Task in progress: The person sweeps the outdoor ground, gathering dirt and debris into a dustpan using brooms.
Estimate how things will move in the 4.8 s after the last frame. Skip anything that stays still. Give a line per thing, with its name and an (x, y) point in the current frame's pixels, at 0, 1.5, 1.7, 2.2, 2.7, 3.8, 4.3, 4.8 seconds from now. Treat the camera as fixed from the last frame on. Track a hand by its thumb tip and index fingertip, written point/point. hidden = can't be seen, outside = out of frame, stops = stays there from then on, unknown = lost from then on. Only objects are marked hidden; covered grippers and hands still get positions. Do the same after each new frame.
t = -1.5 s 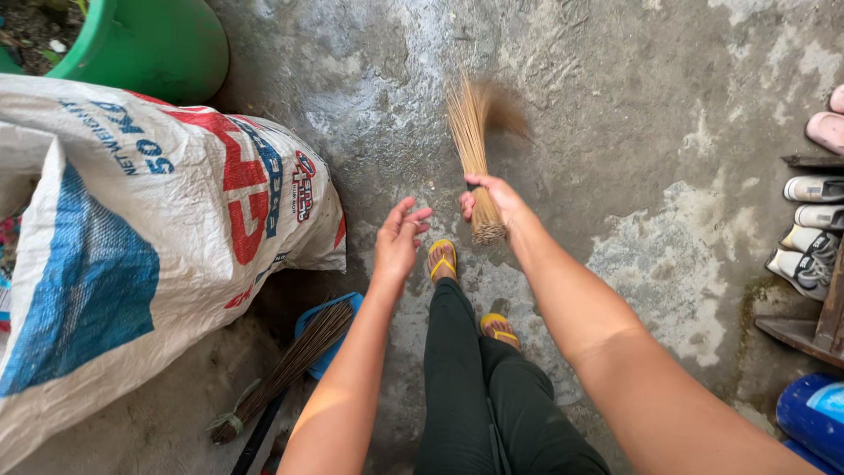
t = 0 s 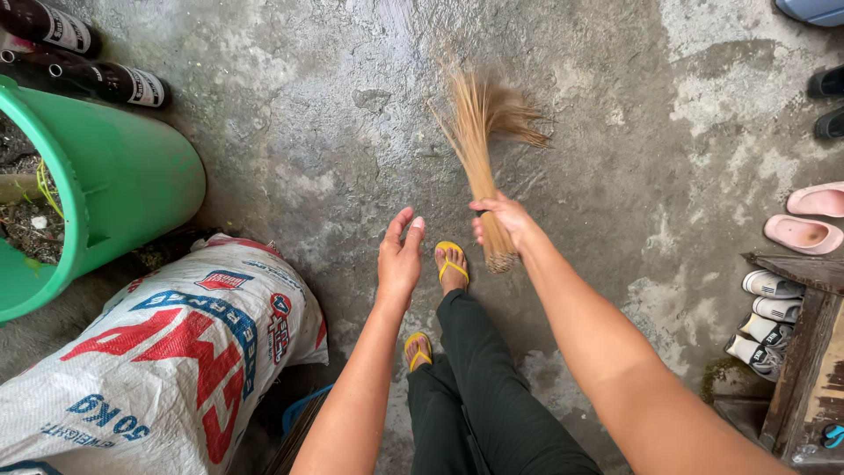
light tan stick broom: (480, 172) (415, 212) (385, 281) (369, 454) outside (329, 474) outside outside
dark brown stick broom: (298, 435) (298, 435) (298, 435) (298, 435) (298, 435) (275, 451) (253, 430) (239, 446)
left hand: (419, 221)/(409, 209) (353, 271)/(338, 259) (332, 331)/(310, 320) outside outside outside/(229, 467) (231, 459)/(219, 442) (217, 467)/(199, 448)
right hand: (475, 207)/(480, 199) (416, 281)/(424, 241) (402, 336)/(399, 314) outside outside outside outside outside

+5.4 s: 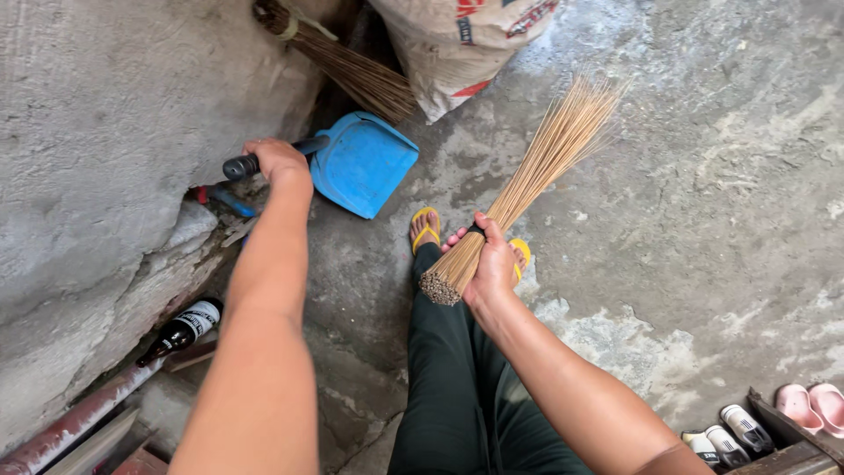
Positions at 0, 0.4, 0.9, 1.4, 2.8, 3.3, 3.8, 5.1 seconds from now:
light tan stick broom: (520, 195) (651, 211) outside outside outside outside outside outside
blue dustpan with black handle: (361, 164) (434, 170) (686, 106) outside outside outside outside outside
left hand: (284, 152)/(270, 143) (385, 185)/(374, 172) (601, 195)/(599, 191) (820, 45)/(813, 48) outside outside outside outside
right hand: (481, 214)/(471, 227) (593, 225)/(577, 239) (799, 221)/(780, 221) outside outside outside outside outside

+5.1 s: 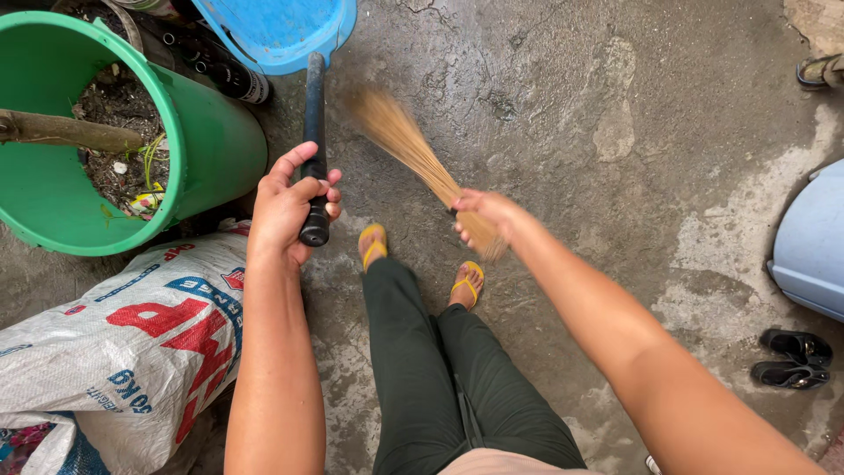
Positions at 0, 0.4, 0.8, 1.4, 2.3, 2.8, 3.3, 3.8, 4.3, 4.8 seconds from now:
light tan stick broom: (427, 169) (392, 123) (355, 27) (325, 10) (526, 20) outside (608, 67) (607, 231) (668, 177) (753, 67)
blue dustpan with black handle: (283, 29) outside outside outside outside outside outside outside outside outside
left hand: (324, 185)/(310, 145) (285, 87)/(275, 51) outside outside outside outside outside outside outside outside
right hand: (457, 203)/(462, 187) (408, 167)/(423, 149) (346, 91)/(374, 78) (317, 35)/(329, 44) (488, 79)/(521, 71) (513, 46)/(531, 44) (572, 104)/(579, 113) (566, 208)/(564, 217) (620, 166)/(614, 181) (711, 95)/(751, 91)

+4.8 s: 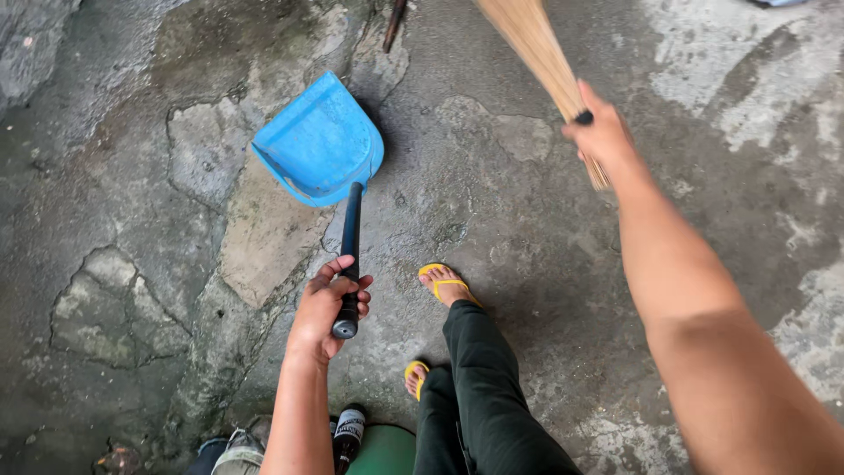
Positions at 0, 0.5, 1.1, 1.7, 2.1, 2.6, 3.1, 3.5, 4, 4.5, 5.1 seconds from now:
light tan stick broom: (557, 77) (477, 141) (475, 146) (310, 177) (288, 142) (307, 48) (298, 51) (261, 53) outside (231, 42) (246, 62)
blue dustpan with black handle: (319, 142) (269, 160) (198, 175) (88, 158) (47, 142) (48, 107) (31, 71) (38, 71) outside outside outside
small white scrap of litter: hidden hidden hidden hidden hidden hidden hidden outside outside (0, 102) (0, 102)
left hand: (353, 284)/(350, 260) (307, 306)/(301, 281) (261, 301)/(253, 277) (154, 285)/(154, 263) (90, 263)/(91, 231) (39, 202)/(63, 173) (6, 138)/(34, 134) (32, 123)/(47, 139) outside outside outside
right hand: (562, 130)/(580, 83) (541, 215)/(541, 172) (464, 213)/(478, 196) (323, 237)/(348, 203) (290, 190)/(318, 163) (320, 115)/(350, 88) (334, 127)/(335, 70) (286, 124)/(309, 78) (277, 75)/(274, 17) (275, 118)/(278, 62) (286, 152)/(308, 104)

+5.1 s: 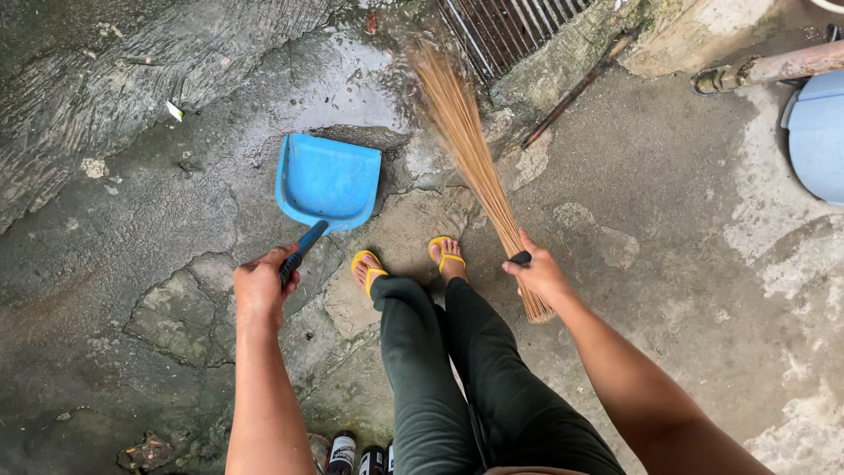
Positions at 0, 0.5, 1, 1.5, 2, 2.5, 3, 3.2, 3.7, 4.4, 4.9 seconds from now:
light tan stick broom: (484, 185) (441, 170) (444, 154) (359, 157) (314, 181) (307, 193) (297, 179) (340, 178) (401, 170) (632, 83) (616, 52)
blue dustpan with black handle: (327, 182) (322, 182) (300, 191) (262, 185) (246, 200) (246, 204) (246, 212) stops
small reddish wrapper: (372, 21) (373, 27) (335, 40) (309, 49) (242, 88) (229, 101) stops
left hand: (284, 248)/(295, 248) (283, 252)/(293, 252) (263, 260)/(271, 261) (200, 286)/(210, 274) (142, 291)/(151, 275) (129, 303)/(133, 291) (133, 330)/(115, 318) (141, 332)/(109, 311) (179, 247)/(136, 216) (321, 186)/(301, 152) (362, 133)/(347, 99)
right hand: (505, 267)/(524, 229) (470, 255)/(488, 212) (474, 236)/(490, 196) (392, 218)/(398, 174) (356, 253)/(365, 211) (337, 275)/(355, 229) (325, 267)/(343, 221) (336, 234)/(367, 201) (396, 212)/(404, 210) (579, 130)/(606, 118) (583, 135)/(618, 96)

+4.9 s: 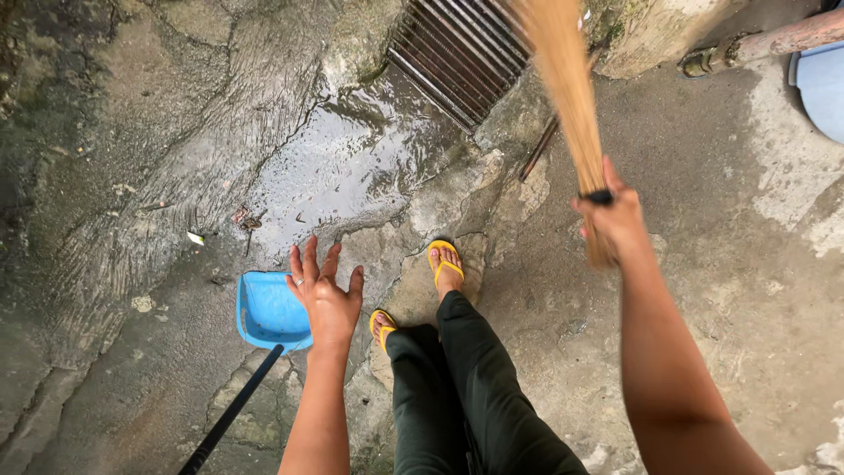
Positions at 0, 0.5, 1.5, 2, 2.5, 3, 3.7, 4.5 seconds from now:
light tan stick broom: (579, 125) (489, 112) (453, 96) (578, 67) (536, 24) outside outside outside
left hand: (361, 272)/(340, 246) (381, 250)/(362, 223) (333, 187)/(317, 156) (404, 122)/(390, 83) (449, 105)/(433, 66) (419, 79)/(392, 41) outside outside
right hand: (567, 210)/(592, 162) (516, 215)/(529, 162) (461, 194)/(487, 158) (568, 170)/(589, 133) (586, 126)/(594, 79) (529, 97)/(546, 50) outside outside

